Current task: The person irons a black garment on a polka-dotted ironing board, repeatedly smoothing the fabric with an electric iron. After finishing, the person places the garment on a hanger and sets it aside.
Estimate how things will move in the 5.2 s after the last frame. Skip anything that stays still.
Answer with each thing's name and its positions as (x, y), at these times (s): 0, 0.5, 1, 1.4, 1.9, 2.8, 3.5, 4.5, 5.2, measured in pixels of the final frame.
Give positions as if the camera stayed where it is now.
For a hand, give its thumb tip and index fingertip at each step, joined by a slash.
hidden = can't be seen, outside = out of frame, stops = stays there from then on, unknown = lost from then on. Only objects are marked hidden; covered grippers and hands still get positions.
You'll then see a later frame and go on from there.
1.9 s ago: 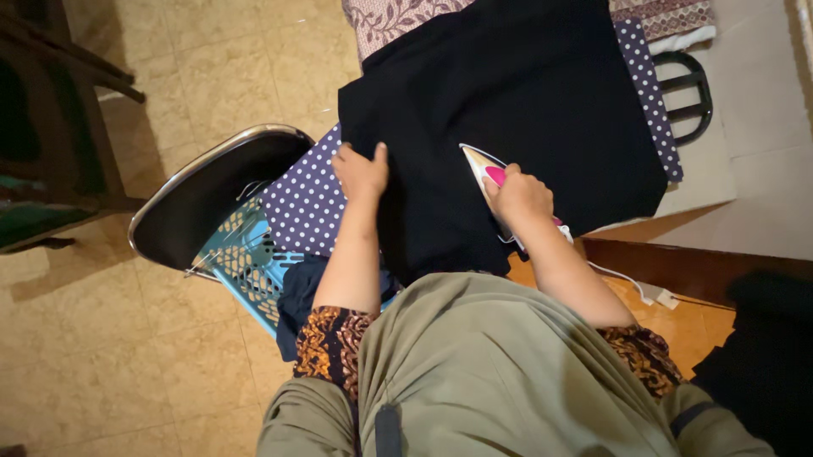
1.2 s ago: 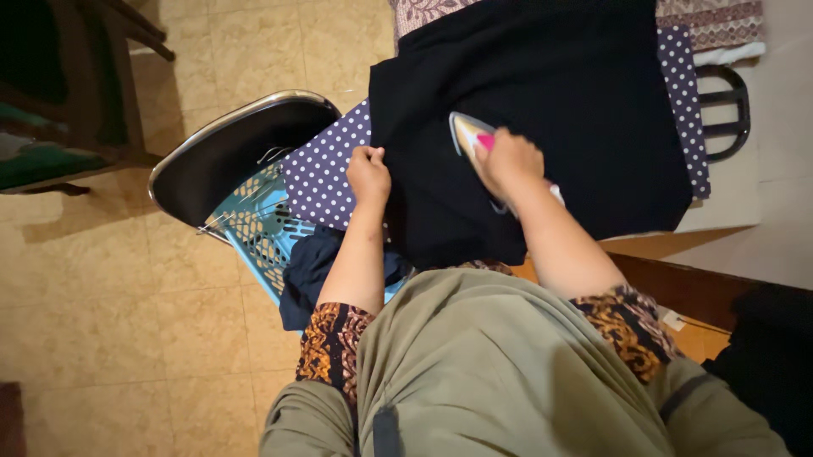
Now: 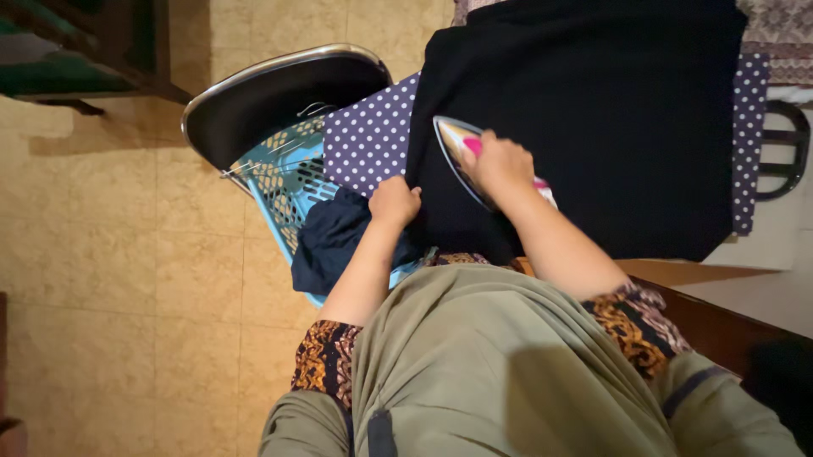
white and pink electric iron: (483, 164) (463, 177) (452, 143) (472, 230) (548, 167) (779, 175) outside outside outside
black garment: (575, 133) (575, 138) (585, 141) (591, 134) (591, 134) (591, 134) (591, 134) (591, 134) (599, 124)
left hand: (420, 187)/(402, 188) (407, 190)/(396, 187) (407, 188)/(399, 177) (415, 161)/(417, 145) (503, 187)/(512, 175) (670, 214)/(687, 186) (784, 223)/(812, 198) (734, 222)/(747, 207) (661, 275)/(637, 251)
right hand: (464, 151)/(484, 145) (451, 165)/(473, 158) (440, 124)/(462, 118) (431, 212)/(458, 207) (508, 140)/(533, 140) (650, 141)/(672, 146) outside (787, 152)/outside (712, 227)/(706, 198)

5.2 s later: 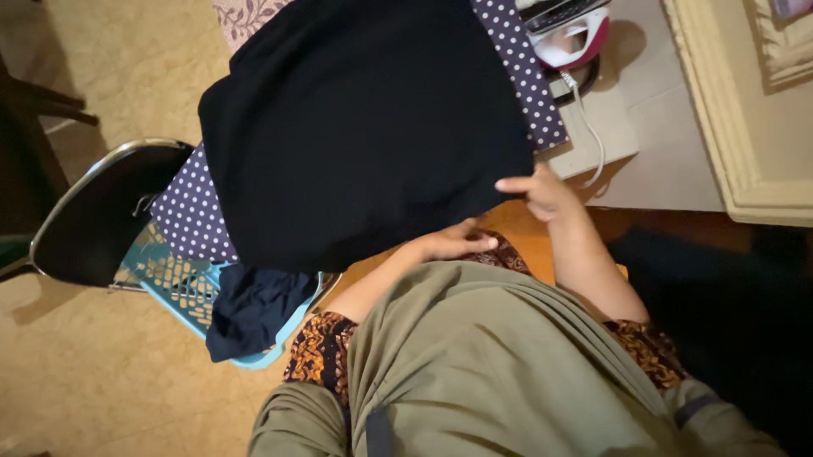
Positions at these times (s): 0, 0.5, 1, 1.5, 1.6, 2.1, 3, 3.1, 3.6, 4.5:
white and pink electric iron: (569, 33) (569, 33) (569, 33) (569, 33) (569, 33) (582, 57) (531, 97) (512, 99) (449, 124) (320, 181)
black garment: (368, 133) (373, 126) (389, 66) (389, 84) (389, 88) (371, 92) (371, 92) (371, 92) (371, 92) (379, 92)
left hand: (493, 242)/(483, 223) (386, 194)/(384, 185) (299, 107)/(296, 92) (393, 174)/(403, 192) (413, 177)/(423, 188) (496, 172)/(497, 167) (438, 188)/(437, 173) (437, 189)/(437, 177) (424, 204)/(423, 191) (331, 176)/(346, 172)
right hand: (500, 186)/(496, 159) (529, 146)/(519, 127) (527, 64)/(527, 11) (514, 126)/(532, 117) (523, 131)/(543, 122) (549, 94)/(574, 78) (485, 125)/(510, 121) (482, 110)/(507, 108) (452, 108)/(475, 104) (386, 141)/(410, 136)

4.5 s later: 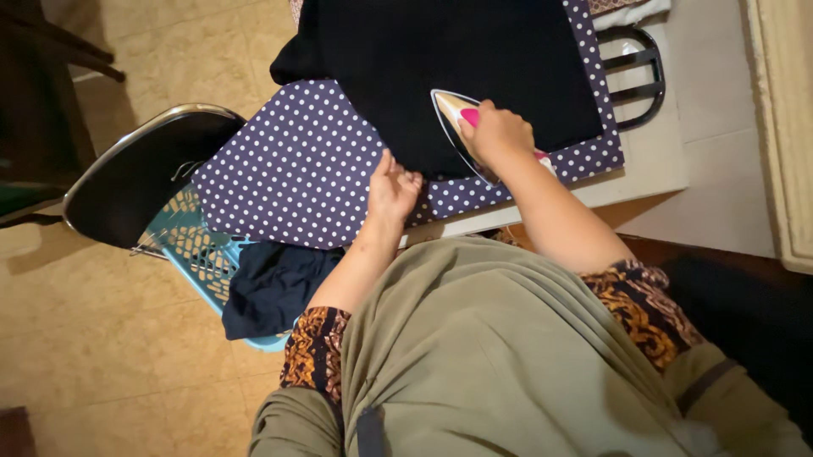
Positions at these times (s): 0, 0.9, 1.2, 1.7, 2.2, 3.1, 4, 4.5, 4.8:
white and pink electric iron: (480, 135) (484, 139) (478, 144) (439, 168) (422, 164) (419, 188) (360, 188) (344, 192) (336, 188)
black garment: (451, 70) (451, 67) (447, 71) (445, 82) (447, 82) (434, 94) (454, 86) (464, 84) (464, 84)
left hand: (386, 152)/(400, 149) (377, 138)/(397, 140) (375, 136)/(336, 112) (362, 192)/(318, 180) (367, 188)/(320, 186) (323, 200)/(312, 191) (308, 187)/(293, 192) (305, 214)/(275, 206) (321, 211)/(295, 198)
right hand: (461, 120)/(484, 118) (466, 122)/(489, 121) (459, 129)/(483, 125) (421, 159)/(438, 146) (409, 151)/(430, 142) (407, 180)/(427, 165) (347, 180)/(369, 169) (331, 191)/(350, 177) (318, 186)/(336, 171)

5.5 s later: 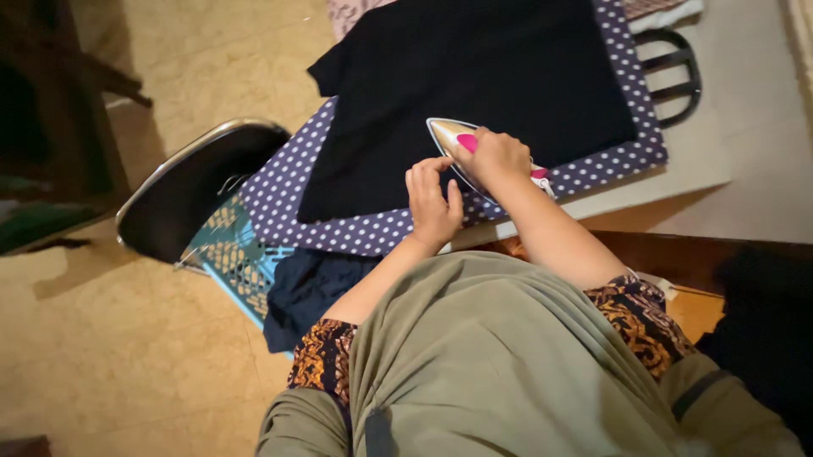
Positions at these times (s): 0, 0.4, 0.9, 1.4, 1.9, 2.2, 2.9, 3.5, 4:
white and pink electric iron: (480, 156) (560, 138) (671, 66) (681, 49) (672, 50) (670, 29) stops
black garment: (464, 91) (464, 91) (464, 91) (464, 91) (483, 80) (498, 102) (516, 141) (486, 266) (431, 303)
left hand: (451, 183)/(448, 161) (555, 159)/(567, 139) (692, 114)/(722, 93) (629, 130)/(635, 84) (622, 135)/(614, 116) (668, 203)/(678, 179) (565, 255)/(575, 222) (448, 280)/(453, 267) (377, 353)/(408, 328)
right hand: (457, 147)/(478, 142) (558, 119)/(575, 121) (711, 49)/(722, 48) (692, 66)/(725, 48) (683, 69)/(725, 48) (597, 120)/(611, 104) (615, 172)/(578, 172) (527, 317)/(472, 271) (444, 381)/(380, 320)

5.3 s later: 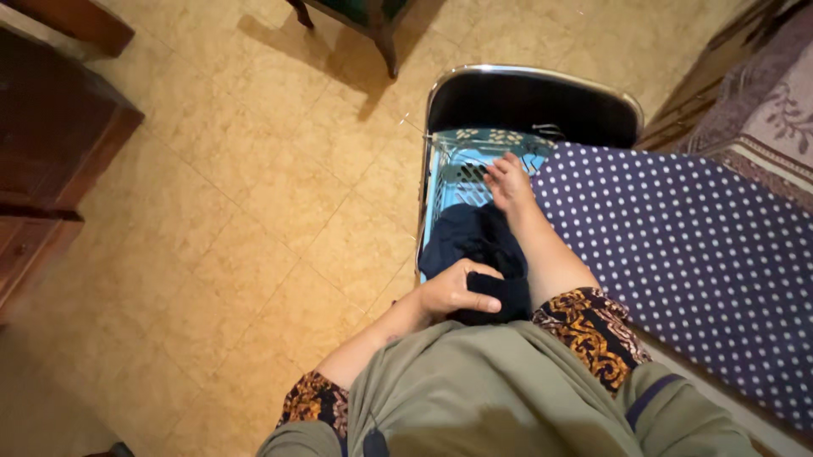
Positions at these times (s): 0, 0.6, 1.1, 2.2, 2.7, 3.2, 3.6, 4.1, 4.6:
black garment: (495, 294) (492, 273) (478, 282) (451, 322) (475, 348) (508, 354) (514, 344) (498, 342) (493, 306)
metal wire hanger: hidden (507, 154) (455, 168) (555, 245) (653, 295) (610, 279) (664, 290) (612, 264) (557, 259)
left hand: (496, 310)/(501, 299) (494, 294)/(498, 284) (488, 284)/(490, 266) (471, 270)/(462, 243) (470, 317)/(490, 319) (472, 321)/(490, 329) (471, 310)/(488, 317) (476, 308)/(493, 316) (434, 266)/(445, 268)
right hand: (496, 156)/(504, 145) (517, 139)/(517, 140) (467, 150)/(463, 153) (587, 246)/(585, 242) (744, 286)/(706, 290) (698, 261)/(666, 271) (796, 300)/(766, 301) (675, 254)/(649, 267) (594, 256)/(597, 263)

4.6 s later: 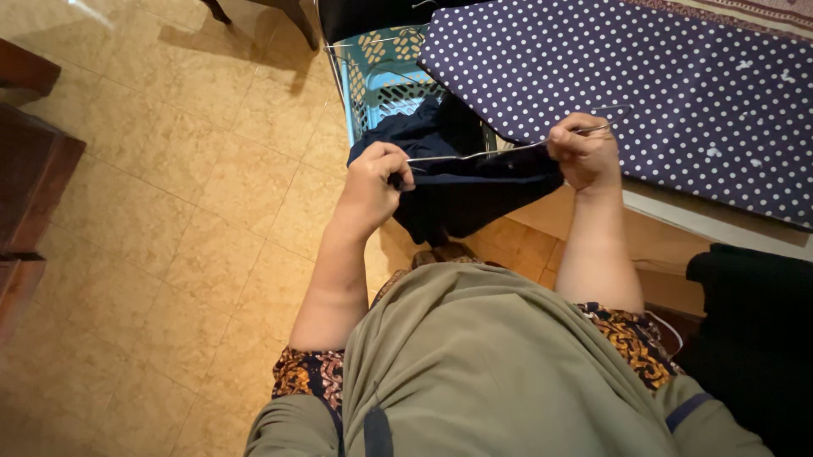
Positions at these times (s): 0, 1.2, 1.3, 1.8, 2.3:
black garment: (464, 203) (501, 219) (507, 218) (498, 212) (659, 332)
metal wire hanger: (521, 149) (558, 171) (553, 171) (540, 117) (695, 223)
left hand: (396, 181)/(406, 177) (470, 190)/(453, 178) (476, 193)/(461, 184) (428, 161)/(406, 161) (544, 210)/(501, 170)
right hand: (555, 133)/(559, 140) (560, 158)/(567, 163) (557, 160)/(565, 162) (651, 171)/(670, 137) outside

